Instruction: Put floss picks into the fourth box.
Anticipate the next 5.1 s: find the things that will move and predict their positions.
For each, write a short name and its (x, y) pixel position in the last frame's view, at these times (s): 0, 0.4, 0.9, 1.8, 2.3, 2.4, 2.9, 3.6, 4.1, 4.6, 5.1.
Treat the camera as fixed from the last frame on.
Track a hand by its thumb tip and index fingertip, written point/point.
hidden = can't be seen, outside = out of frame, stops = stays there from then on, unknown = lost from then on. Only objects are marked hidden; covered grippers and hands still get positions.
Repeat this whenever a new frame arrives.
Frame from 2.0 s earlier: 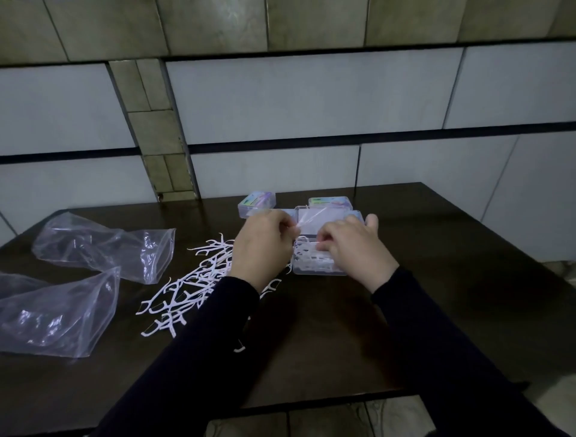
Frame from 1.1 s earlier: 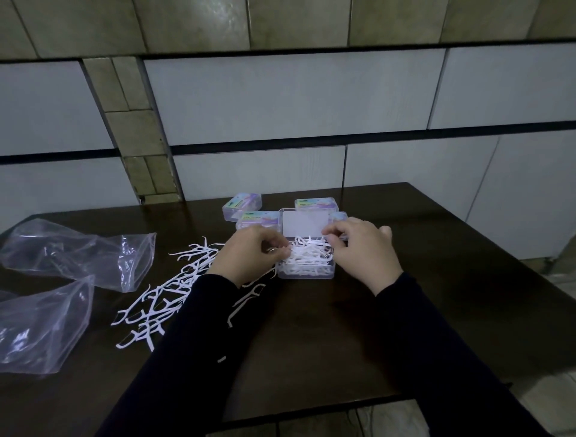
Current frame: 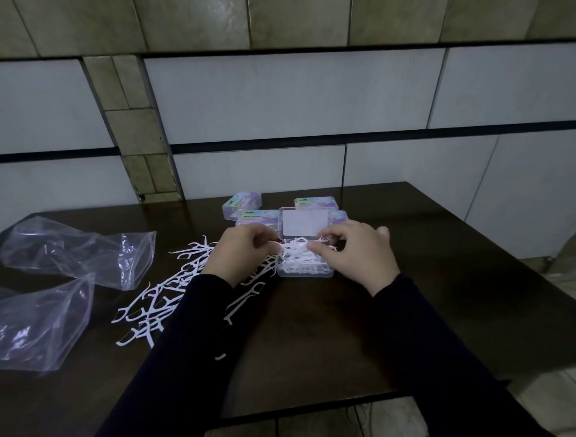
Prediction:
clear plastic floss box with pastel label: (305, 250) (305, 250) (305, 251) (306, 244) (308, 238) (308, 238) (307, 249) (307, 250) (309, 234) (305, 249) (306, 249)
bunch of white floss picks: (301, 248) (299, 247) (303, 249) (320, 248) (321, 243) (322, 244) (313, 248) (314, 250) (309, 250) (304, 249) (304, 252)
left hand: (279, 243)/(280, 238) (278, 236)/(280, 234) (280, 237)/(281, 237) (318, 244)/(316, 235) (328, 244)/(316, 255) (325, 248)/(318, 257) (301, 236)/(303, 224) (307, 236)/(310, 228) (327, 264)/(335, 252) (291, 246)/(288, 232) (284, 240)/(293, 235)
right hand: (309, 233)/(318, 233) (315, 238)/(310, 231) (304, 259)/(320, 226) (306, 258)/(320, 224) (315, 257)/(318, 224) (315, 258)/(318, 225) (304, 260)/(321, 226) (304, 261)/(326, 225) (310, 261)/(326, 224) (305, 265)/(327, 223) (306, 264)/(326, 224)

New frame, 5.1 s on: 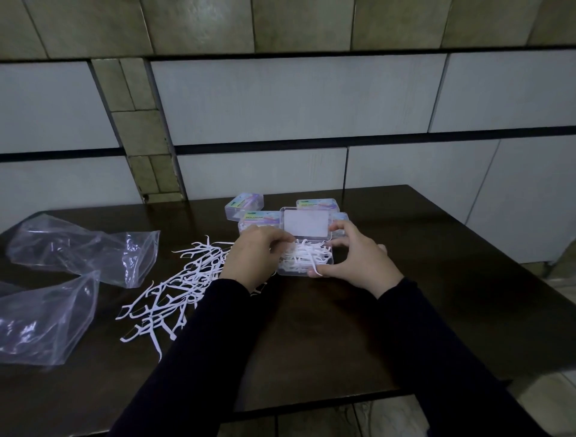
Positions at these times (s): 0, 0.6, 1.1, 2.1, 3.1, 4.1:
bunch of white floss picks: (305, 252) (318, 252) (308, 251) stops
left hand: (285, 240)/(294, 235) (311, 265)/(319, 261) (289, 223)/(291, 227) (308, 249)/(300, 236) (282, 236)/(284, 231) (293, 229)/(290, 202)
right hand: (307, 265)/(327, 225) (309, 262)/(328, 225) (306, 263)/(328, 224) (305, 263)/(327, 225) (305, 264)/(328, 225) (313, 258)/(331, 241)

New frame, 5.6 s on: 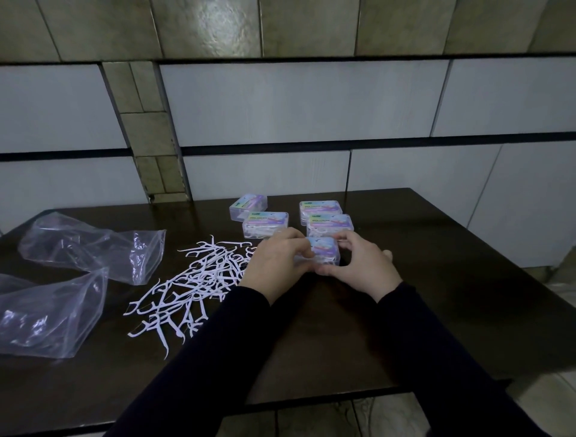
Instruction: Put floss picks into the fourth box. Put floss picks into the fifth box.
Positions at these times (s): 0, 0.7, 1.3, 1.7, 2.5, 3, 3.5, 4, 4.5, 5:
clear plastic floss box with pastel label: (320, 251) (329, 246) (336, 235) stops
clear plastic floss box with pastel label: (248, 206) (248, 206) (248, 206) (248, 206) (247, 200) (251, 196) (289, 235) (308, 266) (313, 254) (323, 254)
left hand: (318, 259)/(311, 253) (313, 248)/(316, 242) (266, 229)/(269, 228) (238, 202)/(238, 200) (247, 204)/(238, 200) (244, 198)/(238, 190) (284, 235)/(282, 224) (304, 262)/(303, 255) (327, 268)/(308, 245) (333, 253)/(320, 238)
right hand: (313, 260)/(333, 230) (329, 255)/(346, 227) (280, 245)/(283, 224) (269, 206)/(266, 204) (266, 196)/(264, 192) (264, 194)/(272, 179) (297, 242)/(309, 210) (311, 272)/(318, 249) (314, 267)/(326, 233) (319, 262)/(333, 233)

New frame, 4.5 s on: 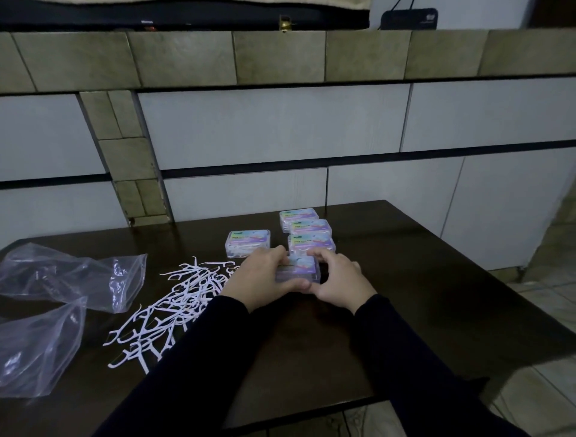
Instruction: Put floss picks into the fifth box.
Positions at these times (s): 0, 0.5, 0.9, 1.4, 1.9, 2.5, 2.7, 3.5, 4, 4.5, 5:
clear plastic floss box with pastel label: (296, 269) (306, 270) (308, 276) (298, 271) (299, 269) (294, 268) stops
bunch of white floss picks: hidden hidden hidden hidden hidden hidden hidden (213, 277) (213, 276) (217, 273) (212, 263)
left hand: (309, 283)/(290, 262) (314, 269)/(301, 254) (309, 255)/(302, 251) (277, 239)/(277, 238) (273, 240)/(262, 215) (203, 267)/(205, 267) (188, 276)/(169, 281) (205, 297)/(200, 285) (195, 282)/(190, 285) (192, 266)/(189, 270) (185, 260)/(186, 262)
right hand: (297, 283)/(307, 248) (302, 278)/(313, 249) (305, 285)/(308, 258) (306, 284)/(318, 252) (303, 288)/(323, 244) (238, 288)/(238, 269) (236, 278)/(261, 281) (231, 281)/(241, 274) (241, 272)/(247, 266) (244, 267)/(246, 270) (232, 254)/(233, 256)

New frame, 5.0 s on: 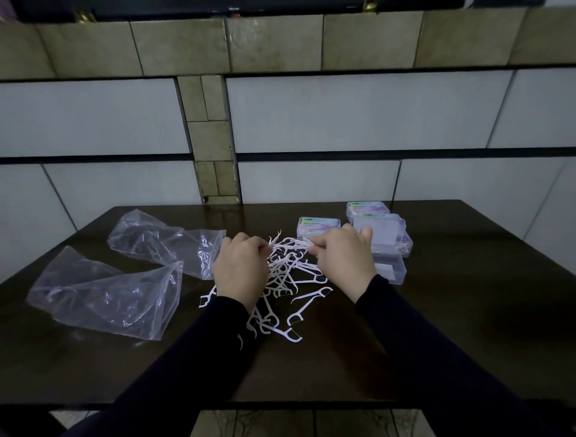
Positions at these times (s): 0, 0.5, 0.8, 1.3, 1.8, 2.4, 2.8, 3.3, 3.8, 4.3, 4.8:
clear plastic floss box with pastel label: (383, 257) (383, 257) (383, 257) (383, 257) (383, 257) (376, 255) (374, 256) (370, 254) (368, 257) stops
bunch of white floss picks: (291, 245) (321, 230) (347, 221) (368, 248) (367, 252) (367, 257) (379, 263) (380, 265) (370, 269) stops
single white floss pick: hidden (345, 252) (360, 246) (362, 269) (378, 308) (378, 308) (378, 308) (378, 308) (378, 308) (375, 309) (314, 295)
left hand: (267, 239)/(265, 241) (292, 226)/(289, 229) (318, 218)/(315, 220) (353, 241)/(353, 242) (352, 242)/(355, 244) (347, 236)/(347, 238) (372, 249)/(367, 244) (381, 250)/(371, 259) (367, 255)/(362, 260) (350, 271)/(352, 269) (284, 267)/(279, 268)
right hand: (311, 238)/(309, 240) (355, 223)/(349, 230) (381, 228)/(378, 220) (380, 250)/(378, 244) (374, 253)/(372, 245) (371, 265)/(390, 233) (368, 266)/(385, 232) (368, 268)/(383, 235) (368, 272)/(384, 235) (382, 296)/(371, 294) (331, 286)/(323, 286)

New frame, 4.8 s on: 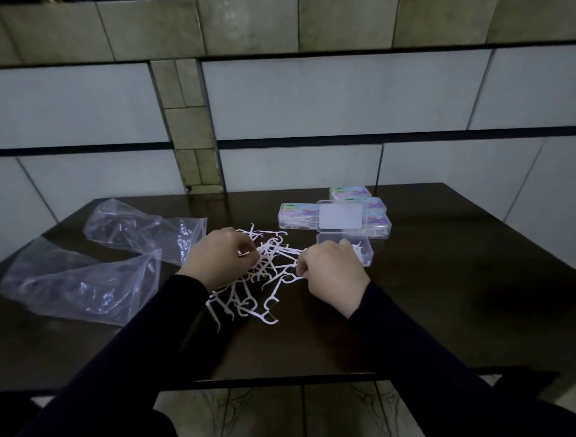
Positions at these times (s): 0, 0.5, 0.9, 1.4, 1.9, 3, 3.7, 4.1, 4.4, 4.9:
bunch of white floss picks: hidden (253, 236) (254, 237) (255, 252) (263, 256) (265, 229) (299, 216) (332, 218) (338, 229) (340, 233)
left hand: (260, 251)/(256, 253) (239, 236)/(244, 222) (256, 233)/(248, 235) (264, 259)/(250, 248) (257, 255)/(258, 248) (244, 231)/(247, 231) (270, 214)/(273, 212) (321, 211)/(325, 210) (330, 222)/(333, 223) (329, 229)/(328, 232)
right hand: (306, 268)/(299, 268) (263, 234)/(263, 230) (259, 235)/(264, 236) (264, 239)/(266, 239) (266, 265)/(264, 244) (284, 223)/(283, 216) (326, 215)/(323, 209) (340, 228)/(339, 227) (346, 235)/(342, 235) (338, 246)/(351, 228)

